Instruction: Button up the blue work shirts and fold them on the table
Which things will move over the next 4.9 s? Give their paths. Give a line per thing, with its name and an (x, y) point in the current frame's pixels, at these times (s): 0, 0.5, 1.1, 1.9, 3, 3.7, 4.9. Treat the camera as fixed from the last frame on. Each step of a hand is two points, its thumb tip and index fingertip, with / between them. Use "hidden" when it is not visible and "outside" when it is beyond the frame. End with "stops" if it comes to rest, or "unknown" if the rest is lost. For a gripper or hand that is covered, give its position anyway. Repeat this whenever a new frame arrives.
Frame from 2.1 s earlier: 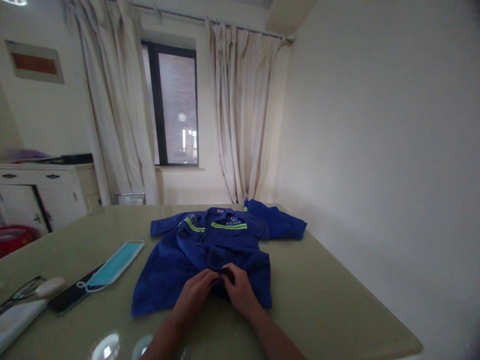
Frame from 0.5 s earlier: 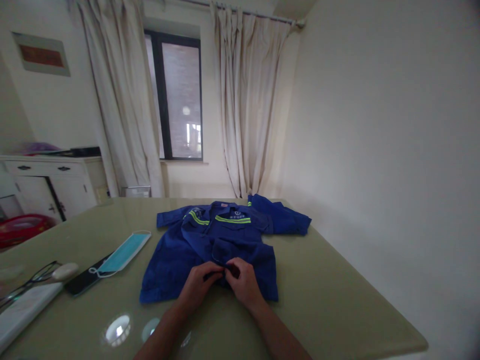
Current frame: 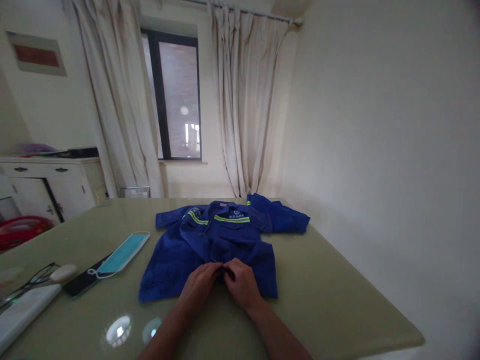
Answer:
left hand: (216, 271)/(224, 265) (214, 271)/(222, 267) (219, 279)/(225, 279) (219, 272)/(220, 273) (211, 266)/(212, 269) (212, 265)/(213, 268) (210, 264)/(213, 265)
right hand: (227, 273)/(219, 271) (222, 265)/(220, 269) (222, 265)/(224, 270) (221, 268)/(223, 270) (223, 265)/(220, 264) (219, 262)/(217, 264) (217, 263)/(214, 265)

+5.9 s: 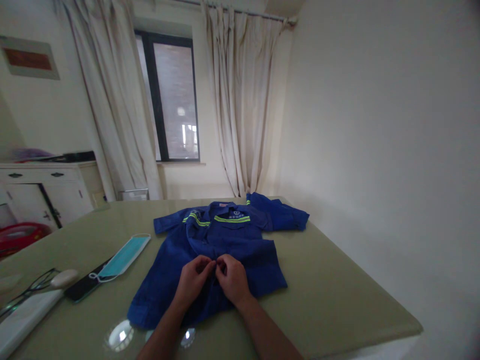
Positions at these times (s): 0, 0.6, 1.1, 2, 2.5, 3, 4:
blue short-sleeved work shirt with reflective stripes: (211, 251) (211, 251) (211, 252) (210, 257) (209, 264) (215, 266) (221, 262)
left hand: (215, 263)/(214, 266) (213, 266)/(214, 261) (214, 266)/(215, 264) (166, 297)/(167, 280) unknown
right hand: (218, 266)/(215, 264) (218, 266)/(215, 267) (218, 267)/(215, 267) (263, 284)/(263, 268) (289, 305)/(286, 304) (261, 278)/(264, 290) (230, 246)/(230, 252)

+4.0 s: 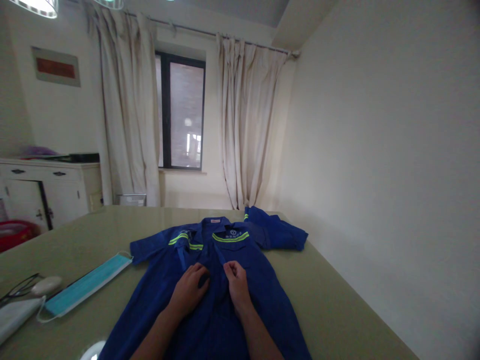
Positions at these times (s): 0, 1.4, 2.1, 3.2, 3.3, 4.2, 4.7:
right hand: (224, 262)/(224, 268) (219, 278)/(214, 271) (218, 279)/(213, 277) (218, 279)/(212, 280) (217, 279)/(211, 280) (212, 286)/(211, 280) (211, 290)/(208, 279)

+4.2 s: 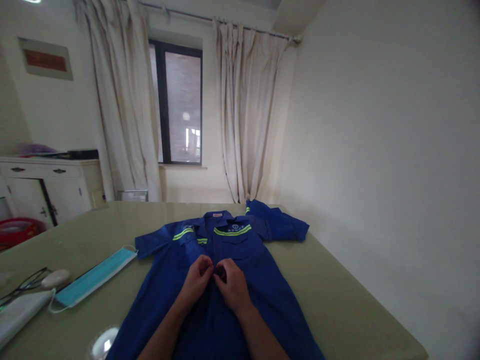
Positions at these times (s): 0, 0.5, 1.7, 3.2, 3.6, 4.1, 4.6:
blue short-sleeved work shirt with reflective stripes: (215, 275) (213, 276) (214, 262) (212, 262) stops
left hand: (215, 266)/(212, 267) (210, 267)/(211, 266) (202, 222)/(204, 227) (209, 245)/(208, 245) (208, 242)/(209, 243) (210, 251)/(213, 249) (211, 245)/(214, 247)
right hand: (217, 276)/(216, 271) (217, 280)/(213, 270) (215, 256)/(214, 252) (212, 251)/(216, 248) (220, 245)/(219, 247) (224, 236)/(222, 240) (216, 245)/(214, 247)

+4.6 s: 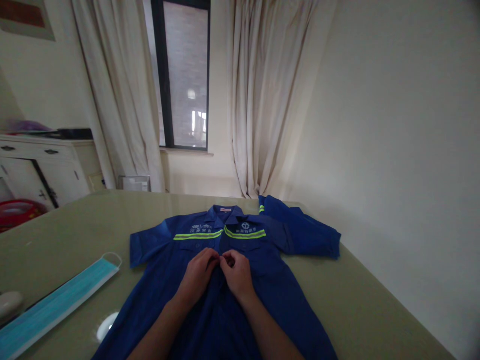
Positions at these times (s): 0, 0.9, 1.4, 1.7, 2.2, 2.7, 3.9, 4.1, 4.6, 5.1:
blue short-sleeved work shirt with reflective stripes: (218, 278) (217, 280) (218, 280) (218, 280) (217, 282) (217, 284) (224, 299) (226, 296) (226, 292) (225, 290)
left hand: (217, 259)/(220, 262) (217, 263)/(221, 263) (216, 262)/(220, 261) (217, 258)/(218, 256) (217, 264)/(221, 263) (216, 262)/(220, 264) (214, 277)/(218, 274) (224, 256)/(220, 257) (226, 259)/(228, 263) (223, 260)/(227, 262)
right hand: (222, 259)/(220, 260) (224, 260)/(222, 261) (223, 256)/(218, 264) (222, 261)/(217, 262) (224, 259)/(221, 260) (225, 255)/(221, 259) (234, 252)/(232, 254) (235, 250)/(233, 252) (233, 254)/(232, 243) (228, 259)/(228, 262)

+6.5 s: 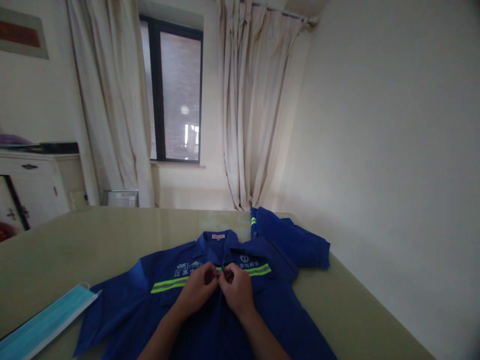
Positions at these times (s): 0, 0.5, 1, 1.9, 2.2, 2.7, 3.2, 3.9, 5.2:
blue short-sleeved work shirt with reflective stripes: (216, 310) (215, 311) (215, 314) (213, 314) (214, 315) (213, 315) (214, 315) (214, 316) (213, 321)
right hand: (222, 274)/(221, 279) (221, 273)/(221, 279) (222, 275)/(218, 276) (219, 279)/(218, 278) (219, 277)/(218, 277) (219, 277)/(217, 276) (219, 279)/(216, 276) (219, 283)/(218, 280) (217, 283)/(216, 278)

